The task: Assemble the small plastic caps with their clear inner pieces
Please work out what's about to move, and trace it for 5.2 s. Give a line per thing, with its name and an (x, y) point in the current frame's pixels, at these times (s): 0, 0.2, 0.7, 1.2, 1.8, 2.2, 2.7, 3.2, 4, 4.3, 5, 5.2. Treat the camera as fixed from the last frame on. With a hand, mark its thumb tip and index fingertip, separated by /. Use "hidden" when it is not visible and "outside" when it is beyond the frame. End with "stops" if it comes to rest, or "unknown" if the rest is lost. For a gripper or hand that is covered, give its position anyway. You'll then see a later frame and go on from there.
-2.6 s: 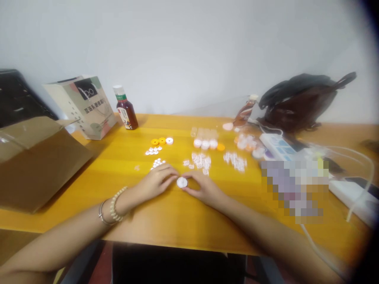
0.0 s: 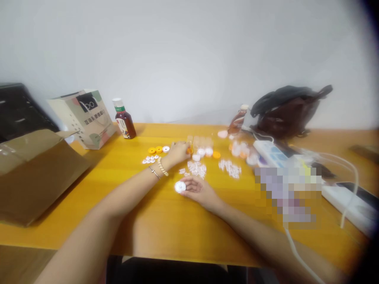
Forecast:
orange plastic cap: (189, 151) (187, 148) (174, 179) (173, 177) (177, 181) (178, 184) (180, 188) (179, 189) (179, 190) (178, 191) (179, 195) (179, 196)
white plastic cap: (196, 157) (203, 165) stops
left hand: (189, 153)/(189, 149) (186, 151)/(188, 145) (172, 183)/(176, 172) (171, 182)/(175, 171) (175, 187)/(179, 176) (177, 191)/(182, 178) (177, 195)/(182, 182) (177, 194)/(183, 183) (180, 198)/(185, 183) (178, 199)/(183, 188) (179, 203)/(185, 188) (179, 204)/(186, 189)
right hand: (181, 194)/(181, 182) (181, 193)/(182, 182) (182, 191)/(182, 180) (183, 188)/(184, 178) (182, 190)/(182, 179) (181, 192)/(181, 179) (181, 196)/(181, 186) (181, 195)/(182, 186) (183, 193)/(185, 183) (187, 185)/(188, 181) unknown

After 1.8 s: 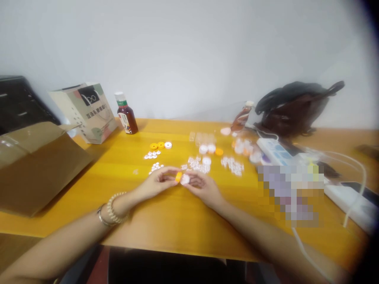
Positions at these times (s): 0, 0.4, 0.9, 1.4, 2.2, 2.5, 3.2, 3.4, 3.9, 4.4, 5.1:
orange plastic cap: (179, 177) (180, 180) (182, 183) (182, 184) (181, 185) (180, 186) (181, 191) stops
small white patterned insert: hidden hidden hidden hidden hidden hidden hidden hidden (203, 168) (181, 184) (187, 174)
left hand: (177, 183)/(181, 172) (180, 186)/(184, 174) (179, 190)/(185, 178) (179, 190)/(186, 179) (182, 193)/(188, 179) (180, 194)/(185, 184) (181, 199)/(187, 184) (182, 199)/(188, 185) (180, 189)/(184, 176) (180, 181)/(181, 178) (183, 172)/(190, 168)

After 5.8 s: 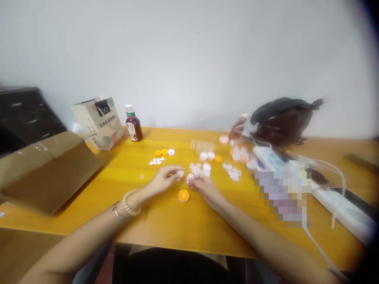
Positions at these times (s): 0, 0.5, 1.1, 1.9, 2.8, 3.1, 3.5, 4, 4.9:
small white patterned insert: (189, 178) (185, 182) (185, 185) (187, 180) (184, 180) (185, 178) (183, 177) (187, 179) (189, 178)
small translucent white insert: (181, 173) (182, 181) (184, 187) (186, 184) (185, 184) (185, 182) (183, 180) (187, 183) (187, 176)
left hand: (181, 174)/(184, 169) (183, 185)/(186, 177) (183, 187)/(188, 180) (185, 182)/(186, 179) (182, 181)/(183, 179) (182, 181)/(184, 177) (181, 179)/(182, 177) (185, 181)/(185, 181) (188, 179)/(190, 177)
right hand: (189, 180)/(193, 180) (185, 185)/(184, 182) (187, 184)/(185, 185) (188, 184)/(187, 181) (185, 183)/(186, 183) (186, 180)/(186, 183) (184, 178)/(185, 181) (188, 180)/(189, 183) (191, 180)/(192, 181)

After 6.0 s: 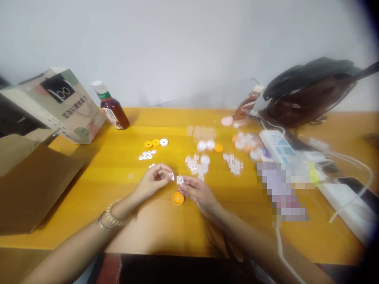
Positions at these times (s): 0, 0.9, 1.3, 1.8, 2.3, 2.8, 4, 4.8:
orange plastic cap: (178, 198) (178, 198) (178, 198) (178, 198) (178, 198) (178, 194) (179, 184) (179, 181)
small white patterned insert: (180, 180) (179, 176) (178, 177) (178, 176) (177, 178) (173, 174) (178, 180) (179, 179)
left hand: (171, 176)/(171, 173) (174, 178)/(179, 172) (175, 178)/(180, 172) (177, 180)/(179, 171) (178, 178)/(178, 177) (172, 174)/(173, 173) (178, 182)/(181, 181) (177, 156)/(179, 150)
right hand: (181, 187)/(181, 179) (180, 182)/(178, 175) (183, 178)/(178, 175) (180, 179)/(178, 177) (179, 179)/(177, 179) (177, 203)/(178, 189) (177, 188)/(175, 179) (179, 188)/(178, 180)

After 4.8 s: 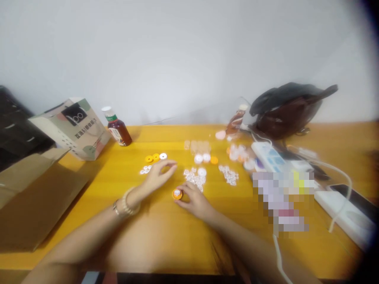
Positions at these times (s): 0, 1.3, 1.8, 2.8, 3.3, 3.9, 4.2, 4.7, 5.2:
small white patterned insert: (177, 192) (180, 189) (180, 185) (180, 185) (179, 187) (178, 190) (175, 192) (177, 190) (178, 189)
clear plastic dome cover: (187, 145) (174, 166) (174, 178) (180, 183) (179, 186) (178, 189) (175, 191) (177, 189) (178, 188)
left hand: (175, 169)/(177, 164) (173, 165)/(176, 160) (169, 179)/(170, 172) (176, 187)/(180, 180) (175, 186)/(178, 182) (172, 187)/(177, 186) (171, 185)/(177, 186) (172, 187)/(177, 183) (172, 187)/(179, 180)
right hand: (177, 200)/(176, 192) (177, 197)/(177, 188) (177, 195)/(178, 185) (177, 195)/(177, 189) (177, 197)/(177, 196) (178, 199)/(178, 201) (175, 203)/(177, 203) (176, 201)/(176, 201) (176, 200)/(177, 200)

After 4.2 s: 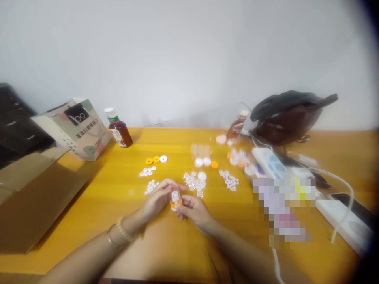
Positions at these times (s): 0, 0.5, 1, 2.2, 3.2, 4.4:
white round plastic base: (175, 208) (176, 206) (176, 205) (178, 203) (180, 201) (182, 200)
orange plastic cap: (176, 204) (178, 202) (178, 201) (179, 199) (180, 196) (182, 194)
small white patterned insert: (175, 196) (177, 194) (178, 193) (178, 190) stops
left hand: (171, 189)/(177, 190) (172, 191)/(177, 186) (172, 190)/(179, 183) (177, 193)/(179, 188) (178, 199)/(184, 193) (179, 198)/(184, 193)
right hand: (175, 207)/(176, 207) (176, 205)/(176, 205) (176, 204)/(177, 204) (176, 203)/(177, 200) (182, 199)/(177, 204) (185, 195)/(177, 199)

